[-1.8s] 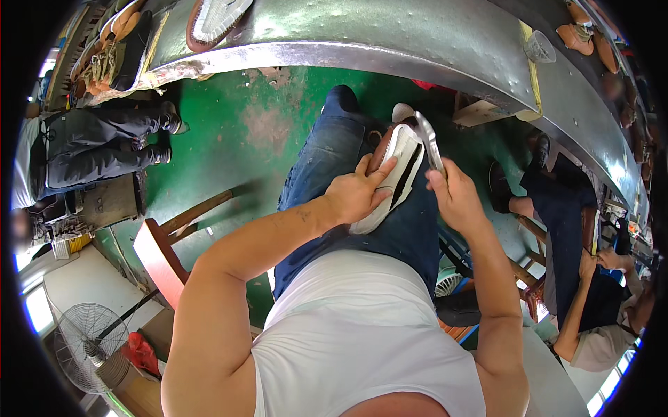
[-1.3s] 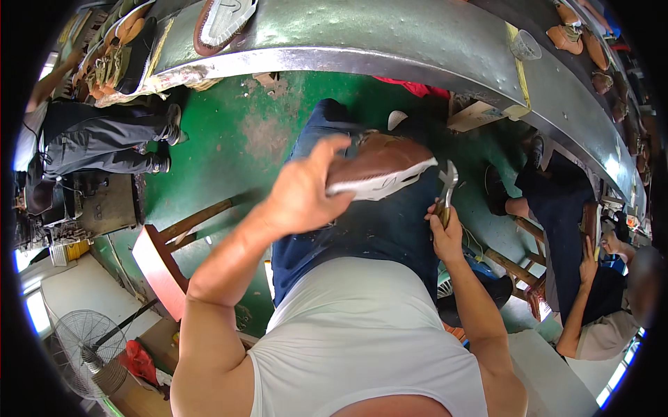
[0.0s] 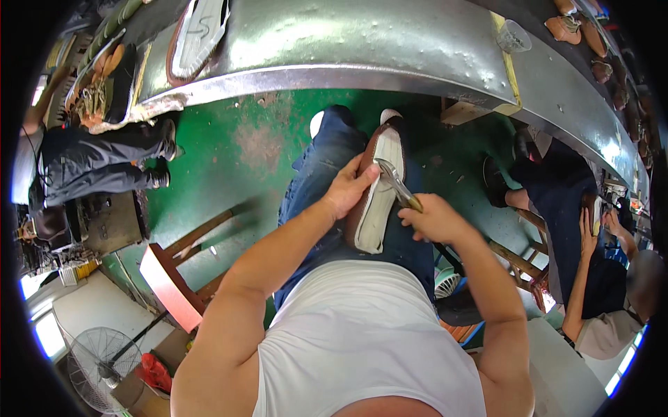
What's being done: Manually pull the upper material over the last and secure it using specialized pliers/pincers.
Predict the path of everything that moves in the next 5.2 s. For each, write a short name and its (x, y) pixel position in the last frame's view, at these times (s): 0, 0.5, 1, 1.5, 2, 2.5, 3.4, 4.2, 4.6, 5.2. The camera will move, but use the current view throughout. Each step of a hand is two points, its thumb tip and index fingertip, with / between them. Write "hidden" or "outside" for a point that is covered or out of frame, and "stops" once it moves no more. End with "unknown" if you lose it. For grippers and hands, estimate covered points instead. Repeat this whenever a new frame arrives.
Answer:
metal lasting pliers: (399, 186) (411, 188) (406, 187) (415, 153) (395, 216) (401, 232) (433, 179) (435, 167) (430, 171) (396, 208)
dark brown shoe on last: (376, 188) (375, 191) (379, 196) (376, 195) (375, 195) (379, 197) (370, 192) outside outside hidden
dark brown shoe on last: (197, 35) (197, 35) (197, 35) (197, 35) (197, 35) (197, 35) (197, 35) (197, 35) (193, 56) (363, 197)
left hand: (376, 165)/(375, 155) (376, 160)/(379, 155) (382, 165)/(381, 157) (389, 170)/(381, 165) (391, 174)/(380, 166) (382, 202)/(370, 165) (360, 219)/(347, 180) outside outside (355, 167)/(359, 134)
right hand: (403, 210)/(405, 210) (410, 202)/(406, 207) (402, 203)/(407, 215) (415, 182)/(421, 193) (412, 233)/(414, 223) (413, 247)/(418, 241) (432, 193)/(425, 204) (431, 178)/(425, 189) (426, 183)/(424, 195) (399, 241)/(396, 224)

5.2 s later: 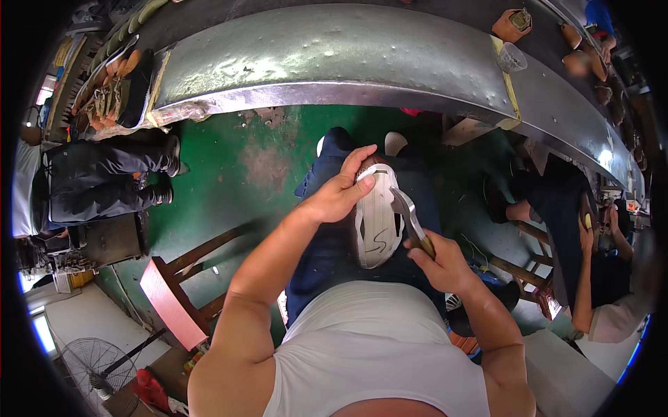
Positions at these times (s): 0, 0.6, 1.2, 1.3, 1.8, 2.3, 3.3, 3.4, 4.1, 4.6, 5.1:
metal lasting pliers: (411, 221) (404, 190) (421, 198) (418, 199) (448, 196) (446, 287) (445, 231) (439, 208) (416, 187) (418, 232) (397, 233)
dark brown shoe on last: (377, 214) (379, 210) (387, 210) (387, 212) (393, 231) (388, 268) (390, 258) (390, 246) (378, 203) (389, 209) (390, 200)
left hand: (374, 181)/(376, 151) (369, 176)/(387, 149) (397, 167)/(401, 149) (399, 169)/(402, 152) (397, 261)/(412, 229) (397, 299)/(406, 281) (397, 289)/(406, 250) (398, 273)/(405, 229) (367, 195)/(368, 192) (377, 246)/(369, 198) (360, 201)/(365, 196)
right hand: (415, 251)/(411, 236) (405, 209)/(407, 201) (421, 223)/(422, 221) (422, 226)/(424, 223) (426, 236)/(433, 213) (409, 278)/(424, 262) (410, 246)/(415, 219) (411, 229)/(414, 207) (399, 214)/(408, 201) (430, 252)/(433, 243) (413, 252)/(415, 239)

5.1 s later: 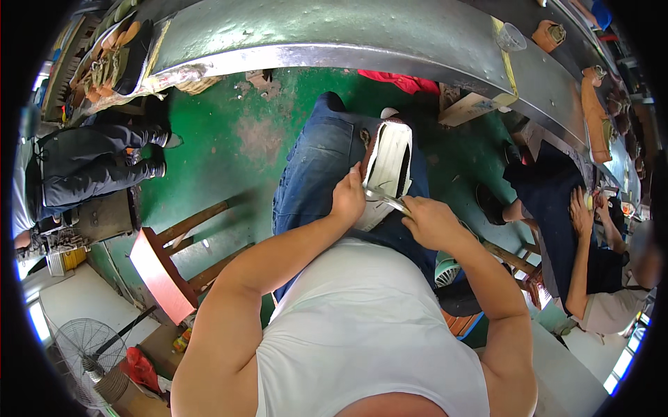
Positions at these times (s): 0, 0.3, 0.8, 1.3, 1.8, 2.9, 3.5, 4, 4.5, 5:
metal lasting pliers: (390, 201) (398, 197) (422, 153) (436, 191) (411, 202) (397, 183) (421, 161) (414, 182) (393, 212) (411, 208)
dark brown shoe on last: (384, 173) (387, 172) (384, 172) (385, 160) (380, 175) (381, 176) (383, 179) (379, 178) (380, 179) (386, 175)
left hand: (353, 168)/(359, 165) (363, 174)/(361, 161) (380, 187)/(388, 158) (357, 194)/(355, 144) (372, 188)/(365, 164) (377, 157)/(374, 142) (383, 170)/(394, 149) (384, 169)/(380, 153) (383, 169)/(379, 157) (383, 194)/(362, 159)
right hand: (406, 221)/(408, 209) (416, 213)/(417, 199) (421, 182)/(428, 184) (424, 216)/(423, 209) (423, 225)/(421, 206) (400, 202)/(401, 207) (423, 170)/(416, 182) (419, 203)/(422, 205) (409, 225)/(410, 211) (423, 230)/(423, 223)

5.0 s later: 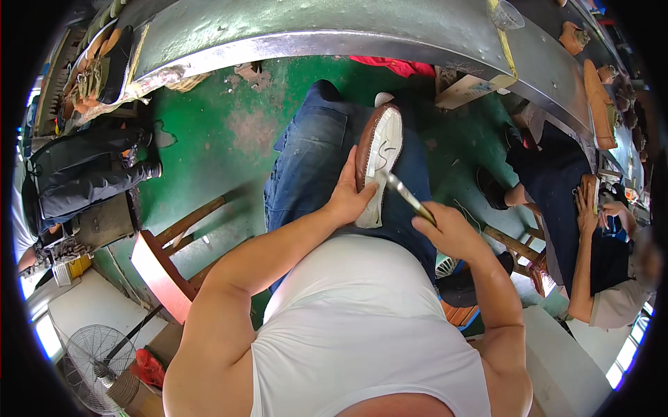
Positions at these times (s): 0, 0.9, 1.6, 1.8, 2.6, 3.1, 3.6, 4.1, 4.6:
metal lasting pliers: (408, 197) (389, 214) (389, 214) (389, 214) (389, 214) (389, 214) (389, 214) (382, 208) (410, 181)
dark brown shoe on last: (378, 165) (356, 47) (370, 56) (416, 29) outside stops
tan shoe on last: hidden hidden outside outside outside outside outside outside (348, 169)
tan shoe on last: hidden hidden hidden hidden outside outside outside (211, 22) (211, 22)
left hand: (375, 185)/(353, 149) (311, 31)/(376, 39) (337, 44)/(395, 52) (389, 19)/(417, 43) outside outside (221, 21)/(210, 9) outside (350, 145)/(343, 109)
right hand: (417, 223)/(417, 215) (406, 216)/(415, 194) (378, 131)/(413, 74) (455, 42)/(454, 15) (512, 13)/(517, 11) (510, 11)/(515, 11) (500, 60)/(502, 61) (398, 237)/(407, 213) (408, 209)/(402, 199)

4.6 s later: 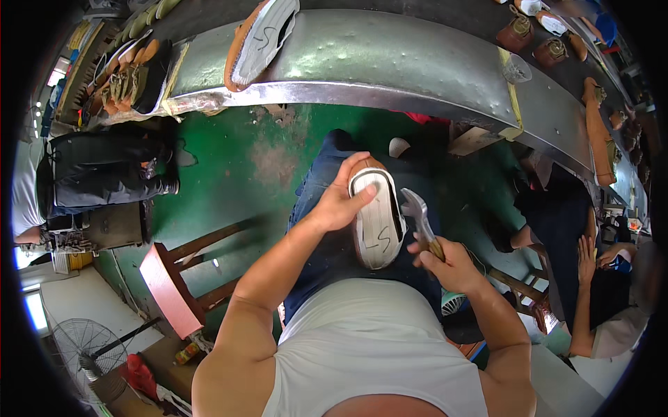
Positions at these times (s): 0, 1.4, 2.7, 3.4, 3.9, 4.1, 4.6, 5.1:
metal lasting pliers: (423, 225) (429, 196) (396, 232) (418, 208) (420, 199) (442, 209) (426, 195) (444, 204)
tan shoe on last: (376, 214) (395, 213) (390, 208) (397, 201) (396, 202) (388, 206) (380, 207) (363, 204)
left hand: (376, 192)/(370, 157) (386, 205)/(396, 175) (363, 201)/(365, 196) (386, 216)/(390, 190) (388, 230)/(386, 196) (380, 225)/(359, 189) (349, 235)/(349, 191) (340, 228)/(350, 193)
right hand: (423, 252)/(418, 242) (413, 220)/(421, 215) (410, 255)/(414, 244) (426, 229)/(429, 216) (422, 218)/(428, 211) (439, 236)/(441, 230) (433, 207)/(433, 187) (445, 222)/(437, 222)

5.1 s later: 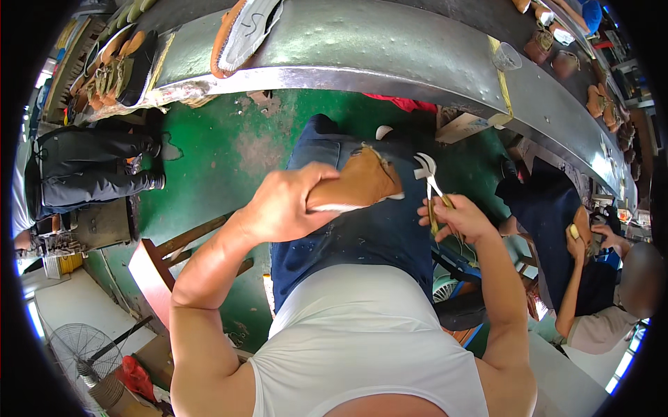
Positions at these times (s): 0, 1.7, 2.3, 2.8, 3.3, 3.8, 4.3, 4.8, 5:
metal lasting pliers: (432, 190) (393, 193) (397, 174) (398, 226) (384, 228) (390, 257) (423, 217) (418, 209) (425, 207)
tan shoe on last: (355, 182) (377, 194) (378, 198) (377, 199) (374, 199) (384, 194) (368, 182) outside outside
left hand: (329, 210)/(339, 173) (374, 182)/(373, 154) (378, 189)/(364, 157) (384, 188)/(379, 165) (380, 190)/(375, 168) (379, 218)/(360, 181) (341, 212)/(348, 171) outside outside
right hand: (435, 205)/(427, 205) (384, 213)/(382, 221) (404, 185)/(407, 199) (413, 242)/(413, 232) (397, 244)/(401, 234) (414, 266)/(413, 256) (421, 228)/(413, 234) (424, 219)/(411, 228) (429, 217)/(414, 226)

